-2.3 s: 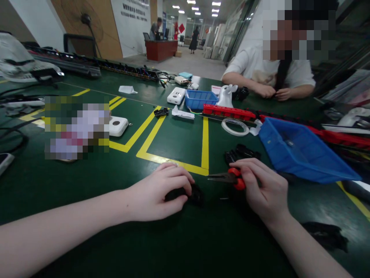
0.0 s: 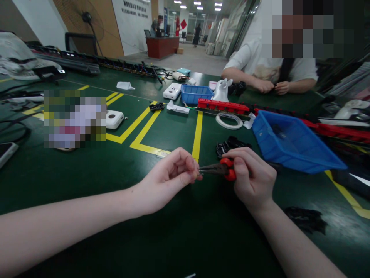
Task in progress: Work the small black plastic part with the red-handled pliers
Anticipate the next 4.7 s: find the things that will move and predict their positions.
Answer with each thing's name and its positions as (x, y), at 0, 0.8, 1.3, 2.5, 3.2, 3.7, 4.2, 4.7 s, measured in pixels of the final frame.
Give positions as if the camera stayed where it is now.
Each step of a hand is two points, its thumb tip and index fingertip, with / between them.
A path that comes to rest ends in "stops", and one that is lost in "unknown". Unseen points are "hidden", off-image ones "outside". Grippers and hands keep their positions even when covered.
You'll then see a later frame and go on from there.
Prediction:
red-handled pliers: (223, 169) (225, 166) (221, 169) (221, 169) (220, 170) (218, 171) (211, 175) (210, 175)
small black plastic part: (183, 182) (183, 182) (183, 182) (183, 182) (183, 182) (176, 177) stops
small metal pin: (200, 171) (195, 169) (195, 167) hidden hidden (195, 174) (186, 178) (186, 180)
left hand: (194, 175)/(193, 170) (192, 169)/(187, 168) (191, 166)/(187, 165) (190, 168)/(202, 172) (192, 172)/(203, 173) (175, 187)/(185, 172) (185, 186)/(187, 167) (185, 190)/(187, 171)
right hand: (234, 158)/(222, 160) (238, 155)/(225, 157) (234, 158)/(223, 159) (232, 158)/(220, 160) (229, 159)/(219, 163) (230, 159)/(218, 163) (221, 164)/(213, 165) (220, 164)/(214, 165)

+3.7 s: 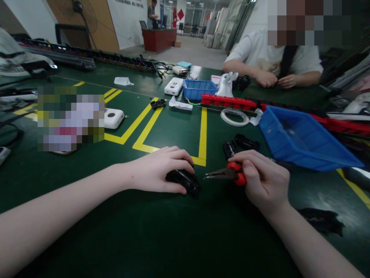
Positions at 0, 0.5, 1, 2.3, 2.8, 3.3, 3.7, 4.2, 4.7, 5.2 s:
red-handled pliers: (231, 174) (223, 178) (222, 178) (222, 177) (226, 173) (224, 171) (220, 174) (217, 173) (219, 172) (220, 174)
small black plastic part: (184, 181) (188, 177) (187, 179) (188, 179) (189, 177) (190, 179) (192, 178) (187, 173) (187, 171) (188, 168)
small metal pin: (205, 178) (196, 182) (196, 184) hidden hidden hidden hidden hidden hidden hidden
left hand: (185, 192)/(194, 175) (195, 192)/(196, 170) (195, 195)/(196, 174) (194, 191)/(198, 171) (192, 183)/(200, 169) (191, 183)/(197, 175) (189, 183)/(197, 180) (191, 182)/(194, 180) (190, 176)/(194, 175) (190, 177)/(193, 175)
right hand: (244, 161)/(230, 165) (234, 166)/(224, 167) (232, 166)/(224, 167) (233, 163)/(224, 164) (237, 162)/(226, 162) (236, 160)/(227, 163) (231, 163)/(223, 166) (229, 163)/(223, 166) (232, 163)/(224, 163) (210, 188)/(225, 170)

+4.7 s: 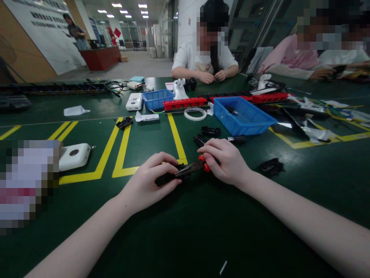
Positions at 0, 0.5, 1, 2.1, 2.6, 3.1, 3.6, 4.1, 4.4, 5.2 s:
small black plastic part: (172, 175) (172, 173) (172, 171) (171, 169) stops
left hand: (177, 179)/(179, 176) (177, 179)/(179, 177) (176, 177)/(179, 175) (175, 174)/(176, 173) (174, 173)/(176, 171) stops
right hand: (204, 153)/(199, 155) (195, 181)/(202, 160) (194, 169)/(204, 157) (191, 171)/(202, 160) stops

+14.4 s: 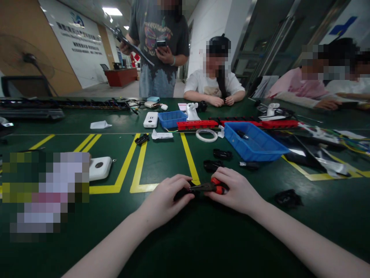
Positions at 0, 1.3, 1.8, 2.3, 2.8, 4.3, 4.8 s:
red-handled pliers: (211, 187) (209, 184) (209, 187) (212, 190) (214, 185) (216, 193) (212, 193)
small black plastic part: (184, 191) (183, 194) (185, 196) (184, 197) (181, 195) (182, 202) (185, 207)
left hand: (190, 196)/(191, 194) (189, 197)/(188, 198) (188, 200)/(189, 202) (184, 202)/(185, 202) (182, 200)/(183, 201) (186, 205)/(188, 205) (195, 211)/(196, 209)
right hand: (206, 190)/(214, 186) (206, 189)/(213, 181) (206, 194)/(212, 183) (208, 197)/(217, 188) (210, 192)/(214, 183) (210, 200)/(217, 190) (216, 189)/(219, 190)

